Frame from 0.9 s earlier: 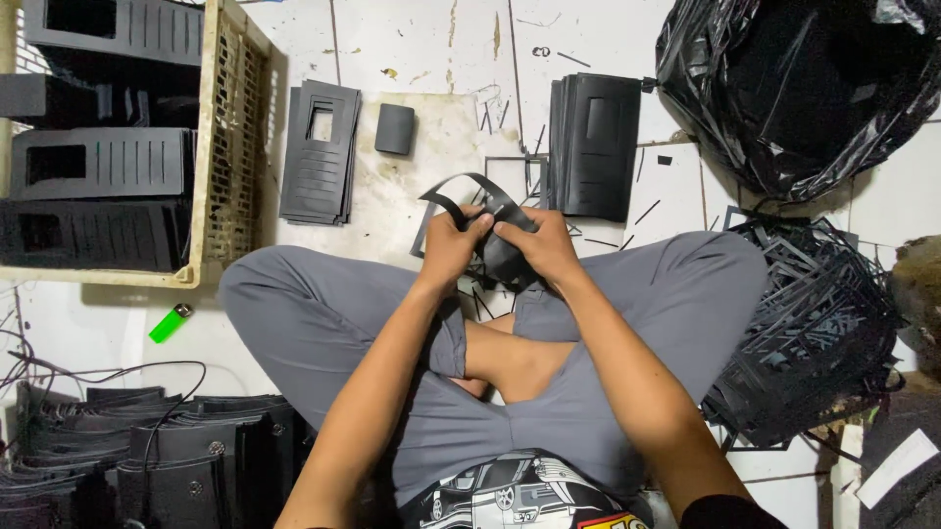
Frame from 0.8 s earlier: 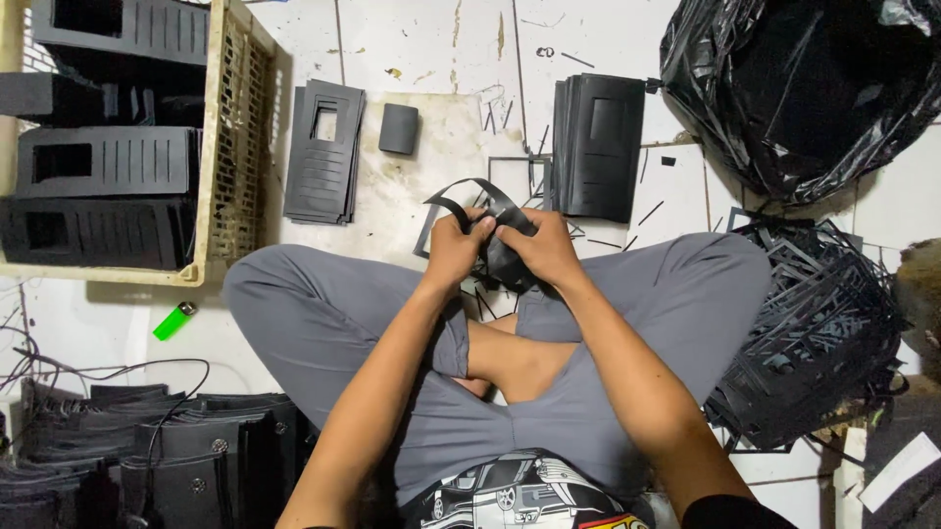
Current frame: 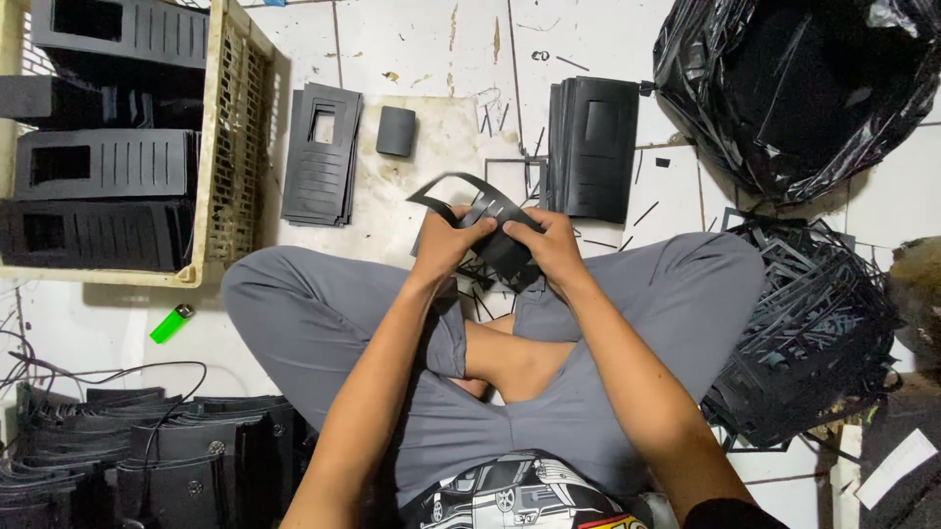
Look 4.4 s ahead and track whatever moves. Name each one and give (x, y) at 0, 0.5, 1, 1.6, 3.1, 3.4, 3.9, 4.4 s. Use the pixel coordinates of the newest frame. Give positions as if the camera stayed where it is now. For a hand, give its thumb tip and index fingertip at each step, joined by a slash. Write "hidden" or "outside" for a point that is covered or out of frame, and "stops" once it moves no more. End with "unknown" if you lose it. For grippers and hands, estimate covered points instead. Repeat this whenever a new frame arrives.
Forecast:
black slotted wallet panel with window cutout: (491, 215) (495, 215) (493, 214) (484, 205) (472, 199) (477, 205) (480, 203) (464, 190)
left hand: (497, 222)/(485, 219) (493, 224)/(494, 224) (493, 217)/(489, 218) (500, 227)/(489, 207) (495, 214)/(465, 187) (500, 225)/(478, 195) (504, 225)/(483, 192) (476, 204)/(454, 177)

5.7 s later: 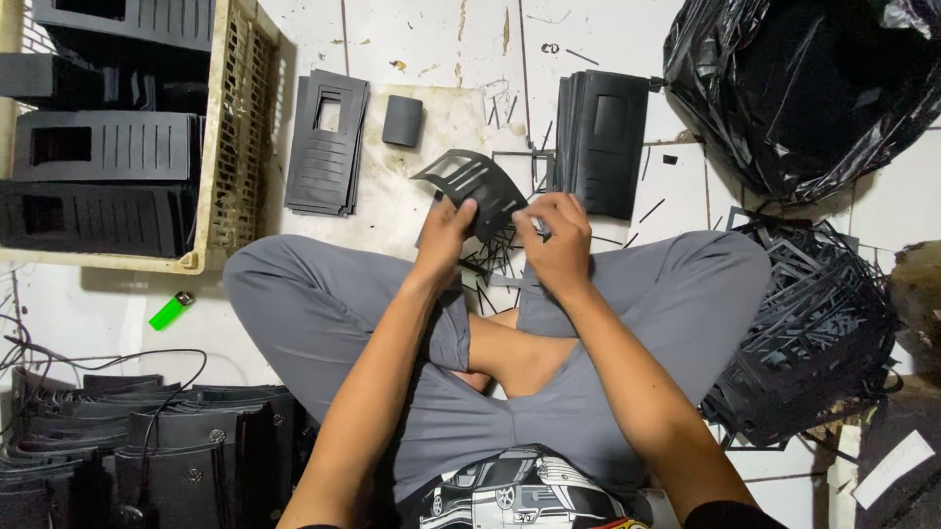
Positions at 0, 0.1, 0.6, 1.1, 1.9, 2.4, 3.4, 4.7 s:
black slotted wallet panel with window cutout: (475, 185) (474, 189) (482, 188) (489, 191) (489, 196) (497, 207) (504, 219) (321, 141)
left hand: (472, 200)/(479, 199) (487, 202)/(490, 206) (478, 207)/(482, 213) (477, 202)/(490, 216) (466, 195)/(487, 200) (483, 199)/(483, 233) (487, 205)/(488, 234) (308, 187)/(293, 146)
right hand: (517, 212)/(522, 220) (506, 214)/(508, 206) (515, 215)/(513, 214) (505, 215)/(506, 204) (518, 211)/(525, 231) (518, 208)/(518, 210) (542, 200)/(536, 200) (350, 201)/(349, 192)

